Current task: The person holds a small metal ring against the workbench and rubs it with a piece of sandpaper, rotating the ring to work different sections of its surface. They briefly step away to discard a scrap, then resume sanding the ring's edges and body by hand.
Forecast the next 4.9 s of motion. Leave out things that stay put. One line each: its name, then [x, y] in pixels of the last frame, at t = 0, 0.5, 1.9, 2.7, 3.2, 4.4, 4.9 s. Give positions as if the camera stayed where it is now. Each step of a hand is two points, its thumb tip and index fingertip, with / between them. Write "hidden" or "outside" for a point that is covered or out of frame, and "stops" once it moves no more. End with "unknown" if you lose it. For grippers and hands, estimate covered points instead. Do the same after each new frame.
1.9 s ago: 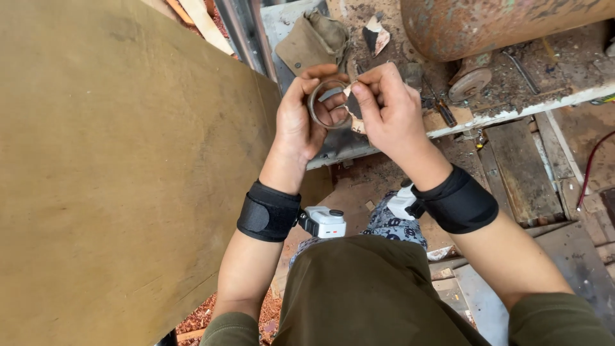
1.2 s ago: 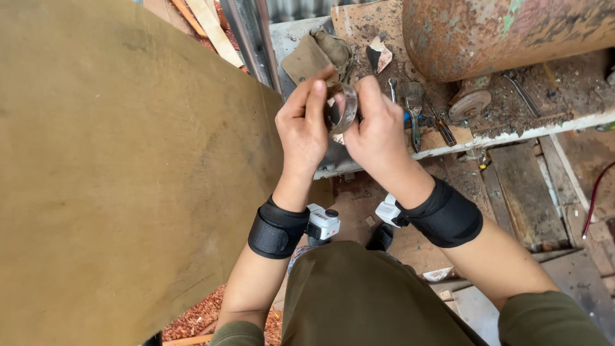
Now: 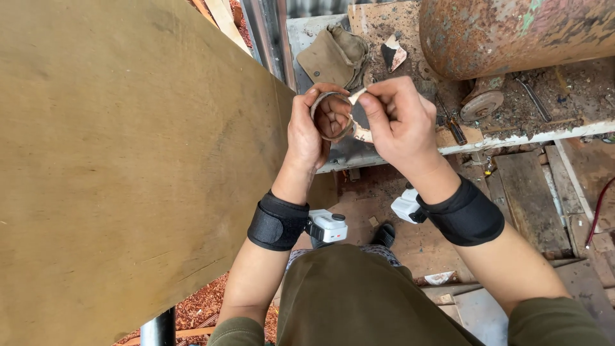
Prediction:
metal ring: [332, 115] [336, 109] [340, 111] [341, 109] [328, 117] [314, 212] outside
small dark sandpaper scrap: [360, 115] [344, 96] [330, 100] [331, 101] [385, 119] hidden hidden
left hand: [310, 89]/[343, 94] [311, 89]/[340, 93] [313, 83]/[343, 85] [312, 79]/[342, 84] [296, 96]/[325, 101] [313, 208]/[283, 195] [420, 244]/[413, 240]
right hand: [363, 97]/[374, 92] [332, 121]/[346, 82] [340, 121]/[334, 91] [336, 127]/[330, 100] [388, 129]/[389, 117] [453, 187]/[453, 181] [557, 205]/[558, 200]

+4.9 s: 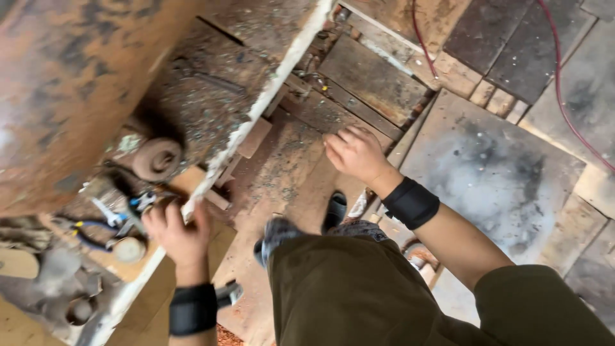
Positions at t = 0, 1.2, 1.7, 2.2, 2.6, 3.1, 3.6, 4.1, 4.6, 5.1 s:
folded light gray sandpaper sheet: hidden hidden hidden hidden hidden [503, 106] [483, 180] [454, 237] [418, 181] [339, 192]
left hand: [195, 199]/[184, 196] [444, 116]/[438, 108] [433, 79]/[421, 66] [426, 38]/[400, 29] [403, 20]/[395, 22] [476, 111]/[472, 117] [453, 194]/[455, 200] [454, 270]/[447, 264] [443, 207]/[434, 193] [374, 249]/[352, 250]
right hand: [330, 144]/[330, 138] [542, 123]/[543, 117] [550, 124]/[552, 117] [547, 125]/[546, 118] [553, 126]/[552, 119] [548, 115]/[571, 80] [497, 182]/[478, 175] [463, 230]/[432, 212] [407, 170]/[386, 184] [344, 198]/[334, 188]

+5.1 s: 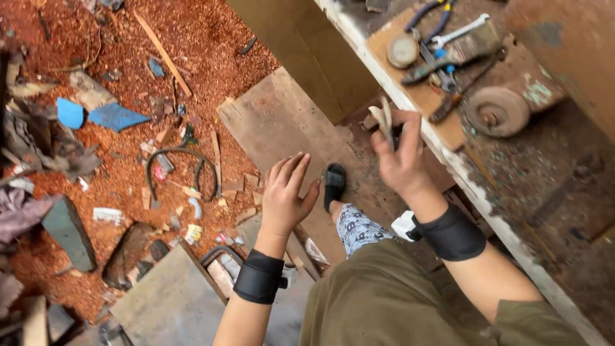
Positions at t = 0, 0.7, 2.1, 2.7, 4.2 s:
folded light gray sandpaper sheet: [385, 123] [350, 34] outside outside outside
left hand: [318, 179]/[310, 153] [319, 21]/outside outside outside outside
right hand: [377, 131]/[391, 115] [343, 45]/[354, 41] outside outside outside

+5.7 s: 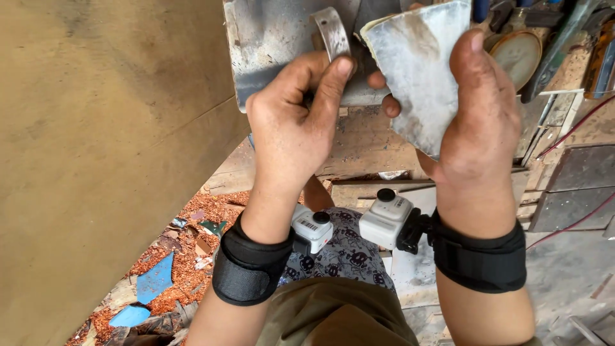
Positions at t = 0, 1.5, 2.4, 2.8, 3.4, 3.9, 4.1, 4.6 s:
metal ring: [332, 38] [340, 56] hidden hidden [358, 66] [332, 58] [332, 58] [314, 43]
folded light gray sandpaper sheet: [421, 72] [355, 73] [373, 61] [361, 56] [409, 81] [445, 115] [406, 113] [344, 78]
left hand: [344, 67]/[342, 69] [342, 103]/[341, 90] [347, 97]/[348, 86] [358, 97]/[359, 85] [370, 95]/[373, 83] [358, 105]/[292, 33] [360, 101]/[298, 10] [313, 82]/[289, 13]
right hand: [488, 54]/[420, 30] [336, 99]/[343, 61] [344, 91]/[348, 44] [361, 79]/[361, 41] [413, 104]/[411, 65] [436, 124]/[446, 82] [392, 128]/[404, 88] [319, 113]/[318, 74]

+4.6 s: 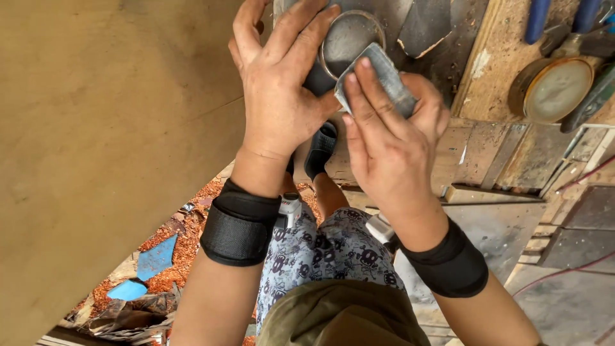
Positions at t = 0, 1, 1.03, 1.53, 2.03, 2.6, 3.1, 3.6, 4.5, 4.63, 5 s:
metal ring: [352, 44] [352, 48] [352, 48] [344, 42] [342, 43] [336, 43] [331, 43] [334, 41] [340, 52] [342, 50] [335, 55]
folded light gray sandpaper sheet: [377, 83] [356, 92] [355, 86] [333, 69] [334, 75] [337, 81] [332, 63] [331, 81] [426, 83] [420, 85] [403, 91]
left hand: [345, 83]/[334, 12] [322, 76]/[320, 21] [321, 76]/[319, 22] [304, 70]/[316, 26] [302, 67]/[315, 28] [301, 67]/[309, 28] [309, 73]/[308, 34] [307, 70]/[308, 23] [342, 98]/[315, 15] [338, 96]/[324, 20] [347, 89]/[305, 1]
right hand: [346, 114]/[352, 75] [326, 118]/[330, 80] [323, 114]/[328, 76] [312, 105]/[314, 64] [307, 99]/[313, 63] [311, 106]/[317, 70] [313, 94]/[316, 54] [306, 104]/[313, 70] [437, 100]/[423, 73] [435, 101]/[416, 79] [431, 92]/[404, 74]

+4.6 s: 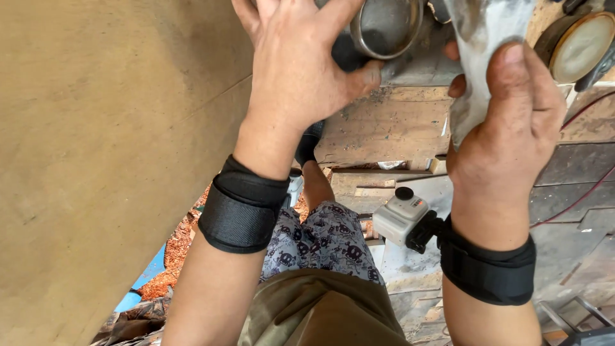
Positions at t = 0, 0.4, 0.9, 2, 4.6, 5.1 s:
metal ring: [386, 22] [382, 27] [380, 27] [374, 30] hidden hidden
folded light gray sandpaper sheet: [485, 56] [461, 65] [465, 47] [428, 35] [369, 71] [371, 65]
left hand: [369, 74]/outside [380, 66]/outside unknown
right hand: [513, 72]/[472, 50] [503, 63]/[455, 46] [449, 76]/[463, 32] [395, 64]/[407, 21] [342, 101]/[343, 59] [348, 99]/[349, 57]

